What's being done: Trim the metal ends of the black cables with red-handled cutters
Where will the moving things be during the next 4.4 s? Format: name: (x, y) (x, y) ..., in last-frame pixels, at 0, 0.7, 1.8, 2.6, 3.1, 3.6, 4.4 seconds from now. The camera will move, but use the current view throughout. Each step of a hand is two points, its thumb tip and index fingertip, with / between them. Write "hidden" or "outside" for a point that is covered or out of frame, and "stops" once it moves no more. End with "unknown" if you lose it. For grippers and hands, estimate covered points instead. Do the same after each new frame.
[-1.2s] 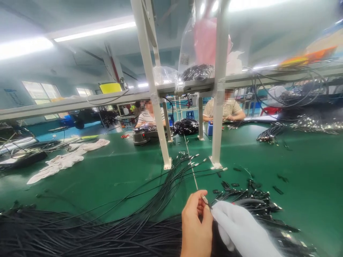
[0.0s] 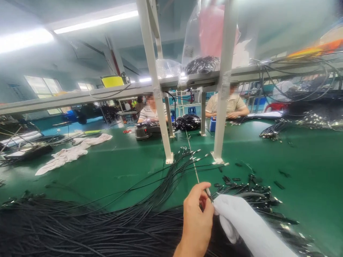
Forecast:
left hand: (209, 202)/(212, 186) (213, 198)/(207, 189) (212, 198)/(204, 189) (212, 203)/(210, 188) (211, 195)/(205, 181) (209, 191)/(207, 181) (209, 199)/(206, 197)
right hand: (213, 205)/(218, 218) (216, 205)/(217, 215) (211, 207)/(205, 201) (216, 207)/(224, 225) (209, 198)/(217, 218) unknown

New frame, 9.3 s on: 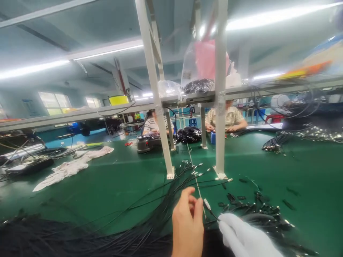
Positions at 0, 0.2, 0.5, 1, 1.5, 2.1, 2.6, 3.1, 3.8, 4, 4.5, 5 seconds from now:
black cable with silver connector: hidden (212, 208) (203, 210) (200, 203) hidden hidden hidden (224, 219) (222, 220) (224, 219) (228, 224) (211, 220)
left hand: (199, 197)/(198, 194) (210, 201)/(208, 205) (216, 208)/(211, 221) (207, 203)/(209, 211) (222, 228)/(228, 229) (214, 241)/(229, 244) (219, 234)/(227, 247) (230, 240)/outside (228, 239)/(233, 255) (232, 226)/outside (232, 228)/(229, 249) (201, 210)/(203, 227)

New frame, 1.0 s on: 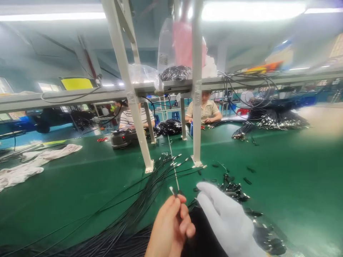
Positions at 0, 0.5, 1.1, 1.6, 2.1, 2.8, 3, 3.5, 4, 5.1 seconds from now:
black cable with silver connector: (175, 196) hidden hidden hidden (196, 208) (195, 208) (195, 208) (199, 212) (184, 211) (213, 186)
left hand: (182, 195)/(183, 202) (195, 215)/(200, 215) (187, 229)/(200, 229) (193, 222)/(199, 231) (200, 226)/(194, 246) (200, 225)/(203, 238) (201, 213)/(200, 243) (202, 215)/(199, 235) (175, 203)/(177, 219) (191, 208)/(197, 218)
right hand: (203, 196)/(197, 188) (201, 200)/(207, 214) (197, 203)/(209, 220) (195, 201)/(209, 220) (194, 205)/(209, 229) (195, 205)/(213, 226) (195, 202)/(209, 225) (195, 199)/(204, 219) (195, 210)/(205, 243) (216, 175)/(215, 176)

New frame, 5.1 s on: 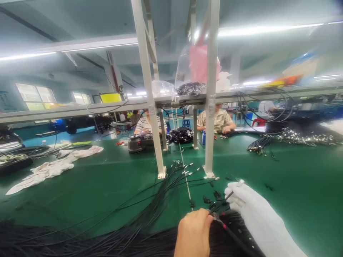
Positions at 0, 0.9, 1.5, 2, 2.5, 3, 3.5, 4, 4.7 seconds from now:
red-handled cutters: (224, 225) (221, 214) (248, 198) (270, 184) (222, 204) (217, 207) (229, 192) (215, 205) (214, 210)
short black cable with black plug: hidden hidden (211, 167) (203, 183) (194, 200) (198, 204) (202, 210) (190, 201) (194, 203)
left hand: (204, 216)/(211, 227) (192, 214)/(194, 215) (206, 175)/(212, 177) (191, 206)/(203, 200) (188, 209)/(203, 199) (205, 204)/(202, 206) (201, 199)/(199, 205) (189, 195)/(188, 199) (193, 198)/(193, 202)
right hand: (231, 185)/(229, 186) (231, 224)/(224, 223) unknown

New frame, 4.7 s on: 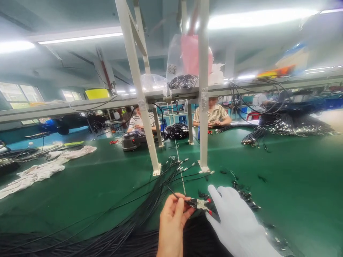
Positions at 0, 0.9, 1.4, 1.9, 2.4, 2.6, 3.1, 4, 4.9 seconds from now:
red-handled cutters: (207, 206) (208, 209) (208, 209) (208, 210) (206, 213) (205, 213) (211, 210) (212, 218) (210, 216)
short black cable with black plug: (186, 201) (185, 203) (185, 204) (185, 203) (183, 203) (183, 202) (188, 207) (189, 214) (184, 208)
left hand: (185, 196)/(186, 200) (190, 198)/(188, 200) (190, 200)/(189, 203) (188, 200)/(187, 202) (187, 202)/(188, 204) (189, 201)/(188, 202) (194, 206)/(192, 199) (196, 220)/(198, 212) (187, 204)/(188, 205)
right hand: (212, 207)/(210, 188) (215, 208)/(214, 201) (214, 209)/(214, 203) (213, 209)/(217, 210) (211, 213)/(214, 219) (209, 213)/(213, 220) (215, 209)/(213, 191) (218, 217)/(217, 209) (212, 216)/(211, 201)

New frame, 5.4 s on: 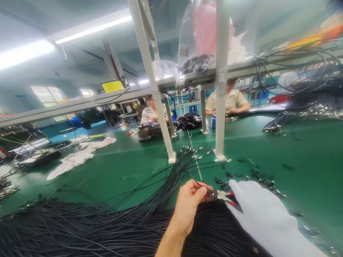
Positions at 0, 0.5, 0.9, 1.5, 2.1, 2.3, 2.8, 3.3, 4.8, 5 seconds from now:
red-handled cutters: (227, 197) (226, 199) (225, 200) (226, 198) (228, 199) (229, 200) (223, 198) (218, 195) (224, 192) (225, 195)
left hand: (210, 186)/(209, 188) (209, 184)/(206, 187) (207, 186)/(205, 188) (205, 185)/(203, 189) (209, 187)/(206, 189) (212, 195)/(212, 189) (200, 188)/(206, 184) (200, 190)/(206, 183) (202, 178)/(201, 181) (202, 180)/(202, 182)
right hand: (229, 198)/(231, 189) (227, 199)/(232, 198) (227, 201)/(235, 206) (226, 198)/(236, 201) (232, 197)/(234, 199) (231, 199)/(238, 204) (227, 197)/(229, 195) (221, 197)/(226, 195) (226, 192)/(224, 177) (229, 195)/(224, 182)

